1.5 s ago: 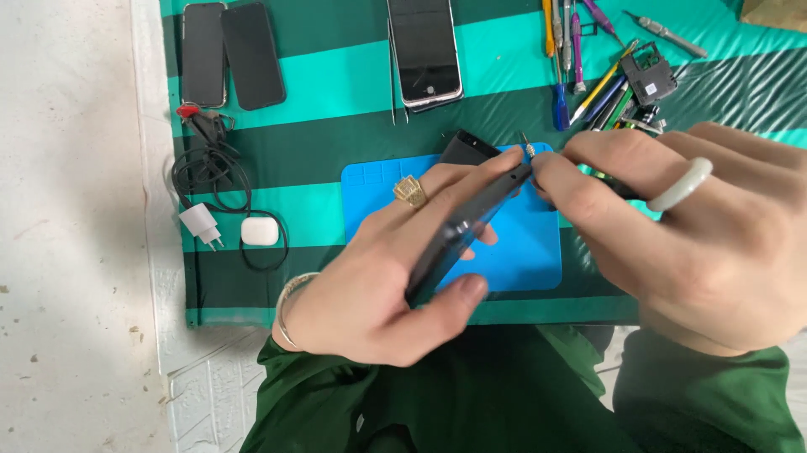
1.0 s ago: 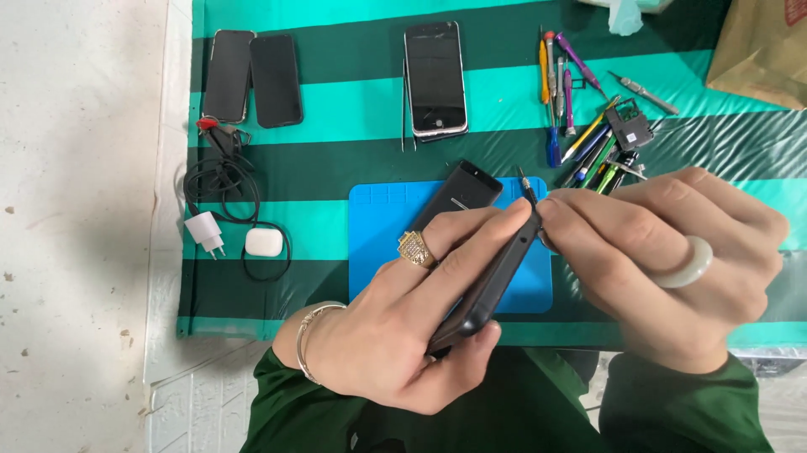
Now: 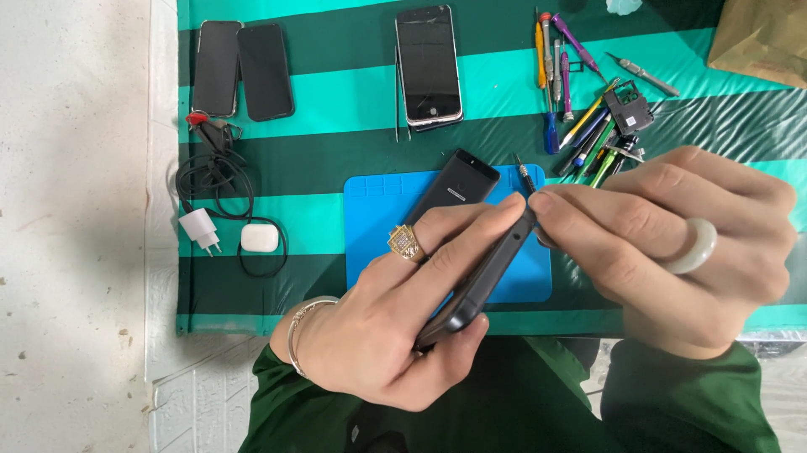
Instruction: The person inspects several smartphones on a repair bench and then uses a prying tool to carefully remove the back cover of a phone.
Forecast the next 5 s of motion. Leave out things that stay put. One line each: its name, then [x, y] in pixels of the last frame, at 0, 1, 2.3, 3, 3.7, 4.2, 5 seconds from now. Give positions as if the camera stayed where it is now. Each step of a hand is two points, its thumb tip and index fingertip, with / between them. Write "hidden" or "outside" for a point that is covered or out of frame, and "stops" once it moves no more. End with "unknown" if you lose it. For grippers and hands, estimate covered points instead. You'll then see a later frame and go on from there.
black smartphone with camera bar: [482, 279] [475, 262] [460, 250] [459, 237] [453, 242] [463, 246] [449, 238]
black-handled metal prying tool: [546, 239] [527, 224] [510, 217] hidden hidden hidden hidden
left hand: [481, 320]/[504, 214] [472, 288]/[500, 198] [470, 281]/[485, 185] [467, 269]/[479, 172] [463, 287]/[483, 181] [459, 282]/[486, 179] [463, 275]/[500, 185]
right hand: [588, 219]/[544, 204] [553, 194]/[532, 188] [517, 189]/[516, 177] [510, 166]/[517, 182] [527, 187]/[520, 189] [528, 184]/[520, 187] [519, 203]/[542, 178]

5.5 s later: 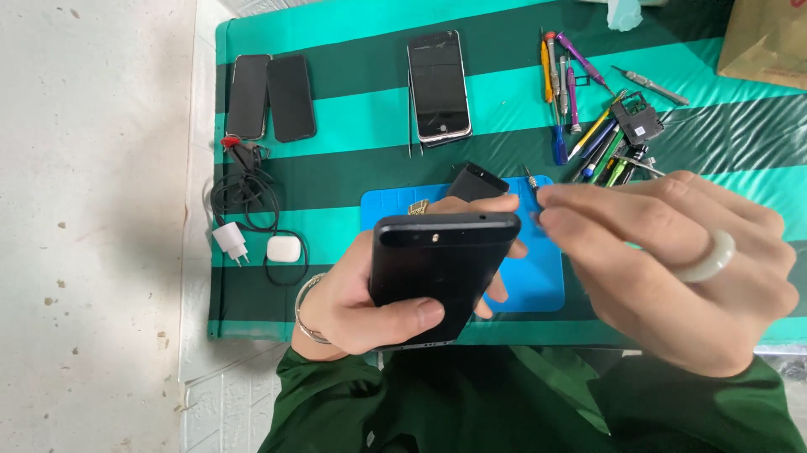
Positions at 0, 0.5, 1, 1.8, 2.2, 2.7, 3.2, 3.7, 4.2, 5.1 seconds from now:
black smartphone with camera bar: [438, 274] [444, 268] [455, 265] [465, 271] [470, 259] [469, 260] [464, 259] [459, 261] [460, 258] [462, 250]
black-handled metal prying tool: hidden [596, 255] [598, 257] [626, 246] hidden hidden hidden hidden hidden hidden
left hand: [445, 311]/[499, 230] [458, 316]/[506, 228] [469, 301]/[507, 209] [483, 294]/[510, 216] [487, 288]/[513, 204] [483, 293]/[514, 207] [481, 294]/[508, 205] [478, 299]/[504, 207] [480, 294]/[505, 202] [477, 285]/[486, 191]
right hand: [559, 229]/[548, 216] [556, 266]/[530, 238] [542, 277]/[534, 242] [541, 289]/[523, 245] [546, 270]/[515, 242] [585, 270]/[520, 239] [580, 256]/[529, 232] [578, 243]/[536, 226] [575, 233]/[534, 221] [562, 210]/[524, 212]

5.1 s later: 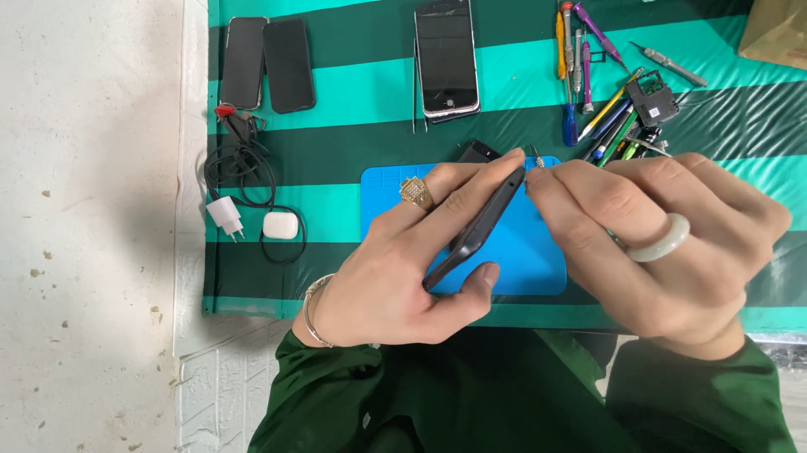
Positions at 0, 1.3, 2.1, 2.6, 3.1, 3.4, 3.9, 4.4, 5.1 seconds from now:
black smartphone with camera bar: [477, 229] [442, 187] [447, 189] stops
black-handled metal prying tool: hidden [600, 227] [564, 175] [547, 152] [523, 257] [515, 316] [489, 322] [497, 312] [503, 344]
left hand: [491, 267]/[509, 165] [474, 159]/[488, 140] [475, 164]/[461, 149] [486, 189]/[485, 155] [486, 265]/[457, 273] [479, 312]/[467, 329] [474, 324]/[467, 342] [477, 318]/[475, 334] [489, 356]/[491, 346]
right hand: [595, 188]/[548, 190] [591, 223]/[603, 210] [587, 170]/[578, 171] [509, 161]/[518, 146] [496, 284]/[510, 281] [498, 319]/[504, 338] [496, 323]/[501, 338] [502, 315]/[506, 320] [509, 347]/[510, 345]

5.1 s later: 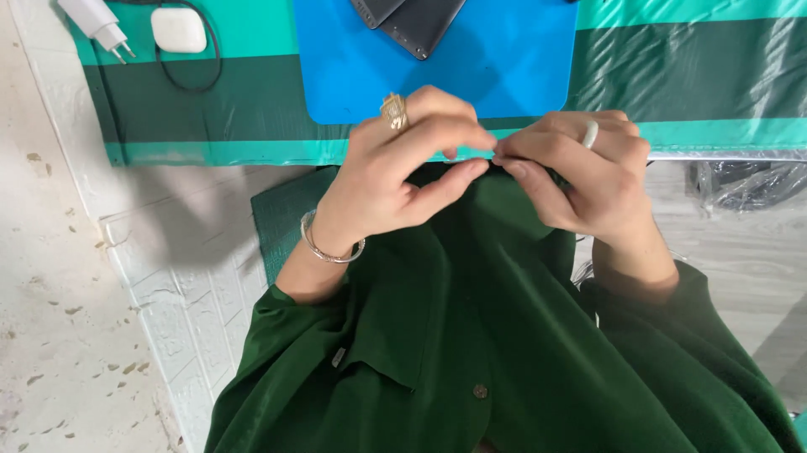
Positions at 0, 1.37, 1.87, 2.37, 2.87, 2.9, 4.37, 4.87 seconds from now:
black-handled metal prying tool: [496, 156] [562, 17] stops
right hand: [508, 151]/[507, 152] [786, 334]/[778, 226] [733, 395]/[726, 315] outside outside outside outside outside

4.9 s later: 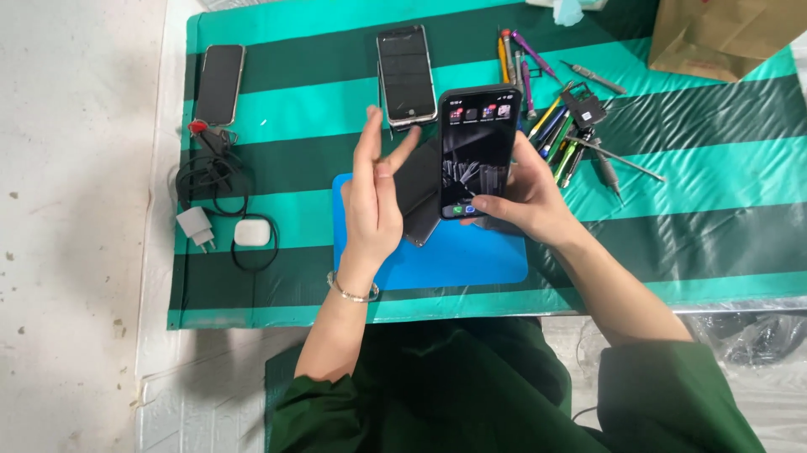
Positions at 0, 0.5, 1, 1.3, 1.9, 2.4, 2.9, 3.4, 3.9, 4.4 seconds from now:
iPhone in a dark case: [478, 152] [474, 155] [473, 156] [474, 154] [476, 156] [476, 155] [478, 155] [476, 157] [457, 173] [466, 186]
left hand: [381, 168]/[375, 116] [446, 174]/[425, 124] [442, 189]/[438, 146] [432, 189]/[451, 167] [435, 204]/[454, 175] [412, 191]/[408, 152] [436, 204]/[449, 176] [438, 198]/[439, 159] [406, 176]/[456, 177] [392, 175]/[442, 171]
right hand: [469, 209]/[473, 132] [469, 200]/[478, 135] [484, 197]/[474, 134] [481, 197]/[479, 132] [482, 197]/[479, 136] [482, 198]/[479, 138] [471, 210]/[482, 140] [470, 212]/[480, 146] [469, 215]/[460, 159] [494, 179]/[469, 179]

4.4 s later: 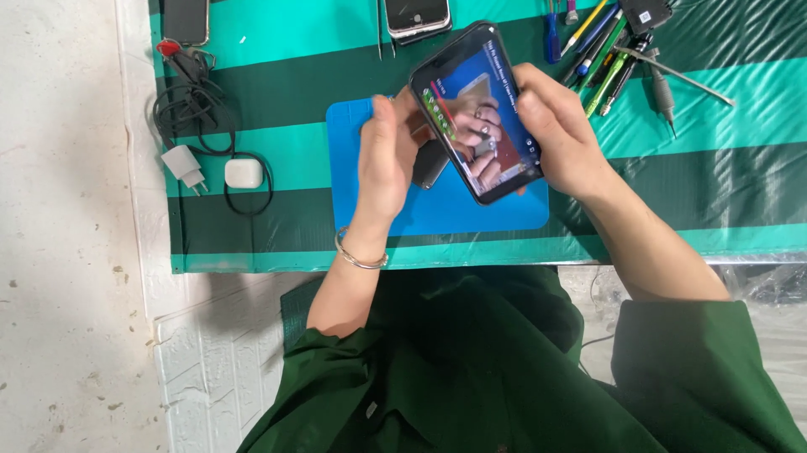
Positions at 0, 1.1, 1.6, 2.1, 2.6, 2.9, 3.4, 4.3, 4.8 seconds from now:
left hand: [384, 101]/[451, 93] [382, 118]/[401, 79] [386, 124]/[400, 82] [381, 120]/[397, 80] [382, 119]/[397, 79] [380, 123]/[399, 80] stops
right hand: [519, 103]/[485, 103] [520, 110]/[509, 58] [525, 113]/[512, 52] [529, 118]/[517, 51] [532, 113]/[519, 47] [534, 119]/[520, 48] [537, 115]/[521, 52] stops

